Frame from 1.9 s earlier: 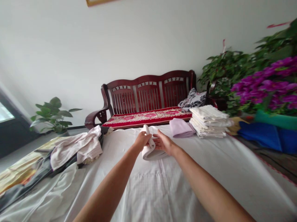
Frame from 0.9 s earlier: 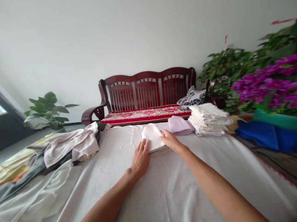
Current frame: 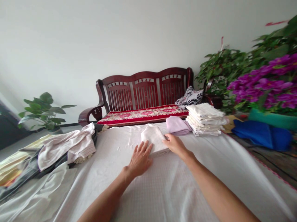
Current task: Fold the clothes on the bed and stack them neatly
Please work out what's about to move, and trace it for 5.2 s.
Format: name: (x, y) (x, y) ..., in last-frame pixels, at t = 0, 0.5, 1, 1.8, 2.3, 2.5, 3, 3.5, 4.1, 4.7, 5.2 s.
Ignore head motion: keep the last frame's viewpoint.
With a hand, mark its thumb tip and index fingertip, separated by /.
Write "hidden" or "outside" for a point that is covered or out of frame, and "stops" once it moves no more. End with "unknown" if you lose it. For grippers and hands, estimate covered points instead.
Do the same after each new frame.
white folded garment: (155, 138) (153, 137) (155, 138) (151, 134) (140, 127) (144, 135) (146, 143) (154, 134) (176, 118) (175, 120) (173, 121)
left hand: (150, 156)/(152, 144) (154, 140)/(153, 133) (155, 143)/(153, 135) (152, 130)/(152, 123) (146, 134)/(140, 123) (153, 147)/(151, 131) (137, 145)/(133, 140) (149, 137)/(147, 135) unknown
right hand: (163, 139)/(164, 135) (156, 138)/(156, 130) (161, 139)/(161, 133) (159, 121)/(155, 119) (149, 119)/(144, 121) (154, 128)/(152, 132) (154, 141)/(157, 135) (164, 137)/(165, 126) (187, 118)/(186, 111) (185, 121)/(184, 115) (184, 121)/(181, 118)

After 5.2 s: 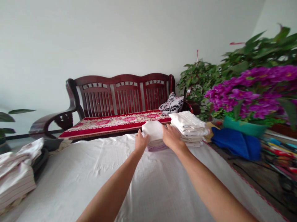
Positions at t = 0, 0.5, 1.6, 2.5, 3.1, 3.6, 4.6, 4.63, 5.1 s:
pink striped pants: (7, 166) (7, 166) (7, 166) (7, 166) outside outside (27, 161) (36, 161) (95, 176)
left hand: (148, 134)/(144, 127) (158, 137)/(157, 131) (97, 202)/(103, 186) (10, 202)/(7, 186) (3, 197)/(13, 184) (9, 193)/(16, 181) (1, 165)/(14, 161) (14, 165)/(26, 162) (61, 185)/(71, 171)
right hand: (166, 131)/(163, 127) (159, 134)/(160, 128) (136, 174)/(134, 166) (136, 175)/(134, 168) (135, 176)/(134, 167) (136, 176)/(133, 167) (136, 175)/(133, 167) (136, 175)/(133, 167) (139, 173)/(135, 166)

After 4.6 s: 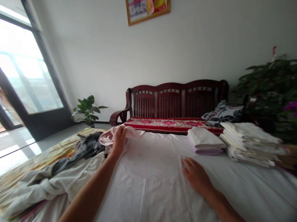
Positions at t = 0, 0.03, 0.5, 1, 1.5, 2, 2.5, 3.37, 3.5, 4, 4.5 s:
pink striped pants: (121, 134) (125, 135) (149, 158) (149, 157) (148, 158) (147, 159) (148, 160) (165, 167) (165, 169) (167, 171) (172, 170)
left hand: (126, 130)/(128, 130) (132, 131)/(133, 132) (139, 151)/(143, 146) (140, 150)/(141, 151) (137, 152)/(139, 152) (138, 154)/(140, 156) (140, 156)/(143, 158) (146, 167)/(150, 169) (146, 168)/(150, 171) (135, 152)/(136, 147) (127, 151)/(126, 150)
right hand: (185, 166)/(181, 160) (185, 166)/(181, 160) (188, 165)/(183, 159) (187, 166)/(181, 161) (183, 165)/(179, 164) (180, 165)/(175, 164) (173, 160)/(173, 162) (203, 172)/(203, 170) (209, 173)/(209, 173) (198, 163)/(196, 170) (201, 164)/(195, 160)

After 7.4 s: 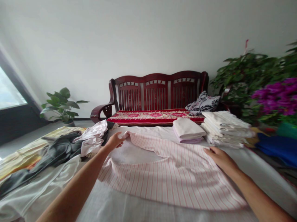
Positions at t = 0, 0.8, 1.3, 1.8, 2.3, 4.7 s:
right hand: (204, 148)/(205, 152) (205, 147)/(206, 151) (209, 149)/(209, 150) (188, 155)/(183, 148) (187, 161)/(184, 150) (184, 179)/(177, 172)

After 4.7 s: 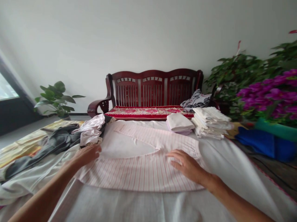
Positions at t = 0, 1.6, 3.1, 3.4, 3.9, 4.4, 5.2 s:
left hand: (96, 155)/(100, 152) (178, 121)/(176, 122) (139, 127)/(139, 126) (132, 126)/(132, 126) (129, 129)/(129, 126) (143, 178)/(147, 161) (129, 159)/(130, 150)
right hand: (172, 162)/(166, 158) (190, 144)/(186, 140) (196, 141)/(196, 141) (197, 138)/(196, 139) (191, 143)/(190, 136) (170, 163)/(169, 150) (184, 151)/(182, 144)

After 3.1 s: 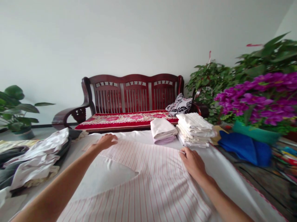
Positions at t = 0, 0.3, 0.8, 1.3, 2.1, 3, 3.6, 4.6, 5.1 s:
left hand: (116, 141)/(117, 139) (109, 140)/(108, 140) (103, 145)/(104, 140) outside/(122, 195) (93, 199)/(99, 180) (113, 152)/(115, 146) (105, 150)/(106, 143) (93, 141)/(94, 137) (92, 135)/(91, 137)
right hand: (181, 152)/(181, 153) (182, 149)/(181, 150) (176, 157)/(175, 148) (152, 191)/(152, 170) (168, 169)/(167, 159) (175, 170)/(172, 160) (177, 173)/(172, 165) unknown

